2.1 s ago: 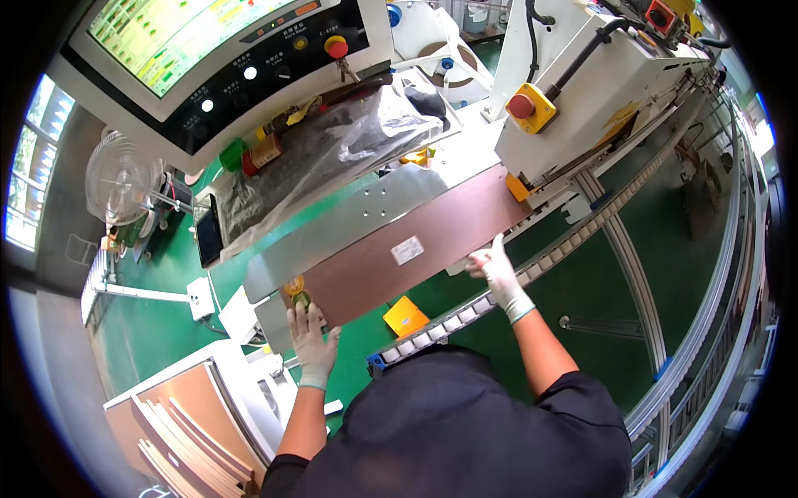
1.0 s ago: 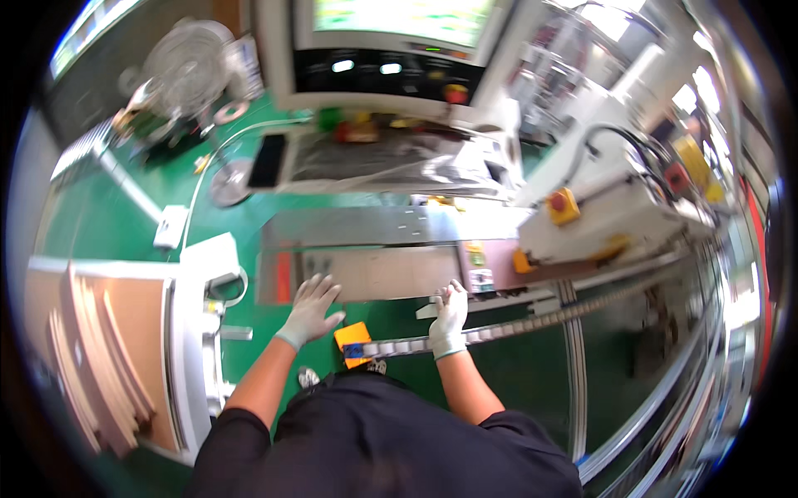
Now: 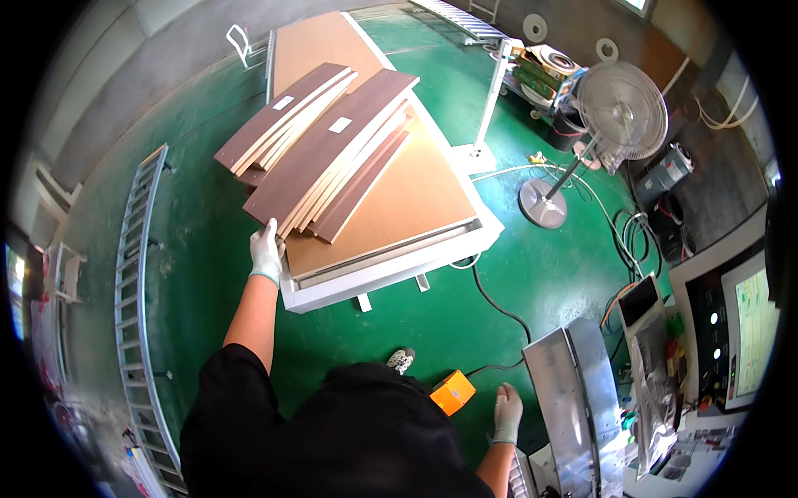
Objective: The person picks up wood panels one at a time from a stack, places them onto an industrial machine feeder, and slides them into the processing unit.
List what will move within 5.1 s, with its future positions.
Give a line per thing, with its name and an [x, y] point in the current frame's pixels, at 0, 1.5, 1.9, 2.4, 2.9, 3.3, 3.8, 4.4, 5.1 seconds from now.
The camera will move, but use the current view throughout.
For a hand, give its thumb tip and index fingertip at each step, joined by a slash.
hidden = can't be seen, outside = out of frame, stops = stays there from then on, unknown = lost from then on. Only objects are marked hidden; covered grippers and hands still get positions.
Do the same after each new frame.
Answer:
brown wood panel with white label: [334, 136] [365, 158] [426, 253] [525, 338] [549, 393] [554, 390] [567, 435] [588, 490] hidden
left hand: [272, 218]/[275, 226] [331, 253]/[339, 251] [399, 209]/[424, 222] [494, 267]/[506, 272] [508, 321]/[509, 334] [494, 321]/[524, 301] [511, 374]/[549, 350] [530, 416]/[566, 397] [524, 403]/[534, 388]
right hand: [502, 388]/[505, 384] [393, 272]/[400, 244] [495, 363]/[501, 343] [526, 452]/[527, 446] [540, 460]/[542, 456] [538, 445]/[543, 458] [549, 471]/[545, 489] [546, 468]/[540, 463] [531, 464]/[543, 460]

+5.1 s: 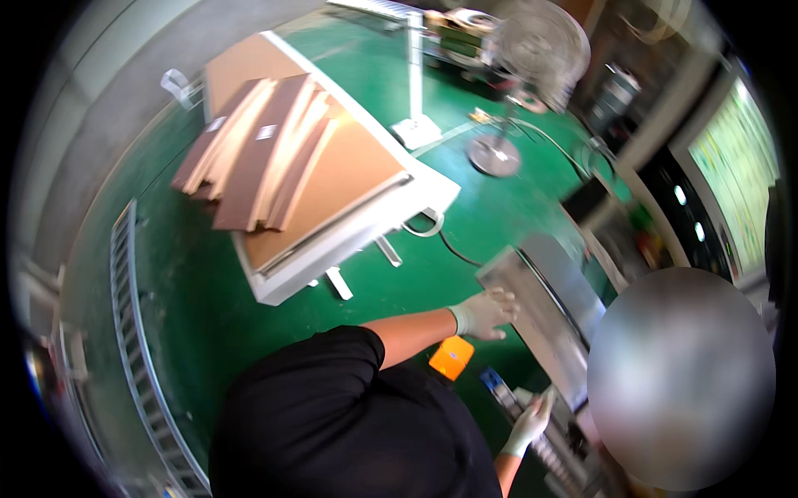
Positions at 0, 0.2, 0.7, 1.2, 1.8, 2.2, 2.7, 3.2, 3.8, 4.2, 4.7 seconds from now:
brown wood panel with white label: [263, 143] [263, 143] [259, 152] [272, 162] [348, 216] [439, 264] [499, 305] [548, 340] [553, 345] [560, 355] [591, 386]
left hand: [501, 334]/[508, 317] [403, 241]/[405, 236] [225, 233]/[228, 231] [264, 247]/[269, 245] [331, 209]/[348, 205] [379, 210]/[390, 205] [432, 245]/[439, 246] [470, 313]/[483, 296] [489, 317]/[510, 301] [499, 330]/[520, 315] [532, 361]/[555, 352]
right hand: [538, 399]/[550, 391] [506, 369]/[511, 364] [450, 341]/[449, 337] [393, 305]/[394, 298] [434, 325]/[434, 308] [535, 385]/[527, 373] [550, 413]/[548, 396] [552, 396]/[561, 410] [548, 403]/[564, 418] [557, 410]/[568, 425] [577, 406]/[583, 422]

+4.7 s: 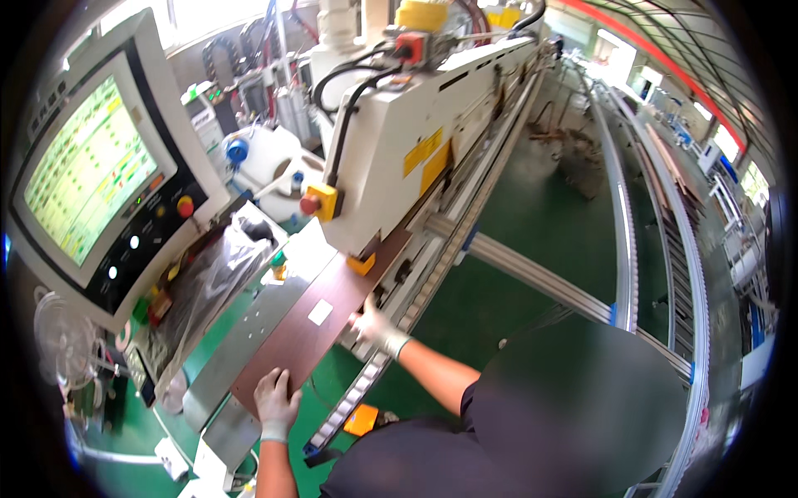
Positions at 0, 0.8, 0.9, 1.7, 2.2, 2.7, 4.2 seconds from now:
brown wood panel with white label: [322, 311] [398, 251] [397, 247] hidden hidden hidden hidden
left hand: [299, 394]/[285, 373] [289, 411]/[256, 390] [289, 412]/[256, 391] [294, 446]/[272, 436] outside unknown
right hand: [349, 316]/[374, 293] [366, 331]/[375, 310] [365, 331]/[374, 310] [350, 367]/[344, 358] [317, 411]/[317, 404] [308, 407]/[307, 400] [287, 429]/[287, 424]

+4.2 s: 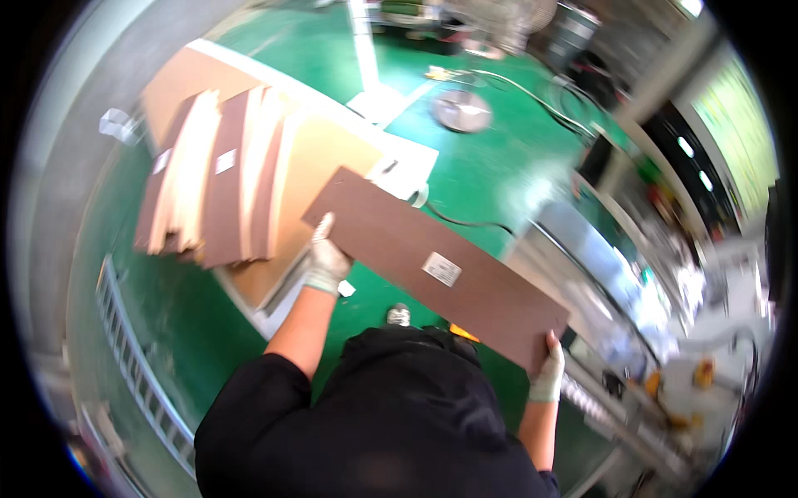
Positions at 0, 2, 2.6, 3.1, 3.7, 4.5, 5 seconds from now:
brown wood panel with white label: [436, 268] [601, 329] [634, 359] [660, 392] hidden hidden hidden
left hand: [329, 213]/[346, 205] [521, 304]/[543, 264] [557, 329]/[584, 299] [554, 329]/[581, 302] [547, 330]/[567, 306] [218, 256]/[203, 265] [209, 259]/[215, 262]
right hand: [552, 332]/[541, 320] [612, 391]/[610, 382] [613, 391]/[615, 381] [629, 396]/[622, 380] [564, 359]/[573, 351] [525, 324]/[532, 318] [532, 324]/[538, 320]

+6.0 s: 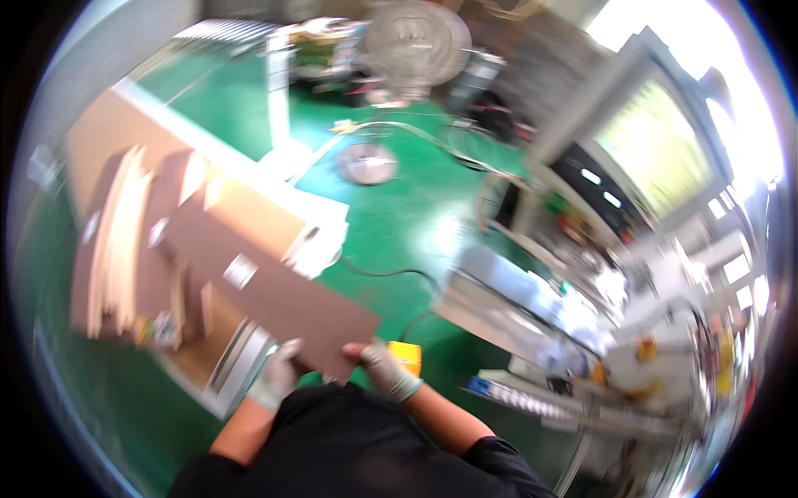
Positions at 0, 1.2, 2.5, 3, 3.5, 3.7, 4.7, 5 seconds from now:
brown wood panel with white label: [256, 281] [545, 345] [601, 362] [623, 367] [626, 377] hidden hidden hidden
brown wood panel with colorful stickers: [156, 245] [156, 245] [156, 245] [156, 245] [156, 245] [156, 245] [154, 253] [187, 263]
left hand: [292, 333]/[311, 325] [424, 330]/[409, 337] [503, 358]/[520, 332] [483, 349]/[503, 326] [486, 347]/[505, 324] [473, 356]/[488, 333] [167, 335]/[174, 336] [233, 343]/[252, 338]
right hand: [351, 344]/[339, 334] [532, 370]/[535, 373] [570, 382]/[566, 382] [559, 372]/[549, 374] [559, 380]/[564, 382] [505, 367]/[525, 350] [484, 338]/[496, 317] [444, 333]/[449, 317]

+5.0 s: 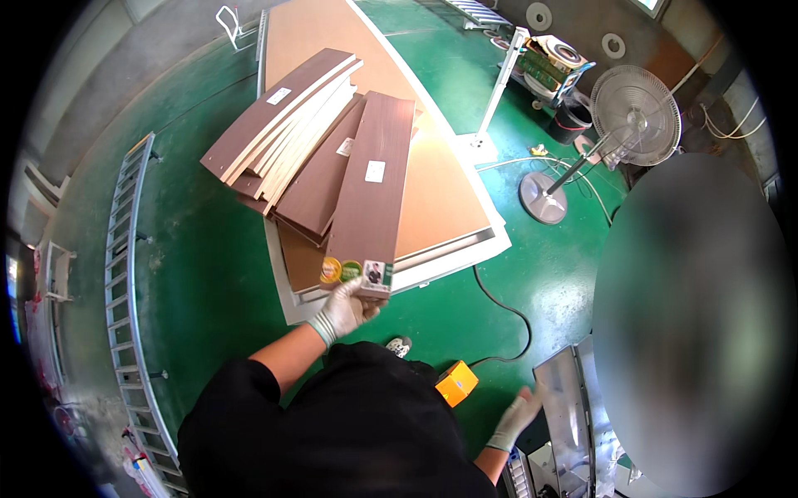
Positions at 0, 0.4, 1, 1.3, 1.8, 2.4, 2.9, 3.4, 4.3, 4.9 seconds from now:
brown wood panel with colorful stickers: [373, 186] [402, 196] [436, 234] [490, 282] [550, 390] [575, 435] [579, 441] [581, 473] outside outside
left hand: [358, 275]/[377, 282] [399, 291]/[424, 299] [395, 230]/[419, 236] [446, 237]/[463, 247] [494, 293]/[501, 298] [508, 343]/[527, 319] [511, 353]/[548, 325] [535, 421]/[572, 392] [556, 416]/[564, 407] [559, 409]/[564, 403]
right hand: [523, 389]/[537, 379] [428, 293]/[418, 281] [472, 329]/[463, 320] [521, 366]/[520, 352] [538, 458]/[537, 453] [544, 481]/[548, 476] [549, 471]/[547, 473] [560, 495]/outside outside/[556, 497] [551, 482]/[556, 474]

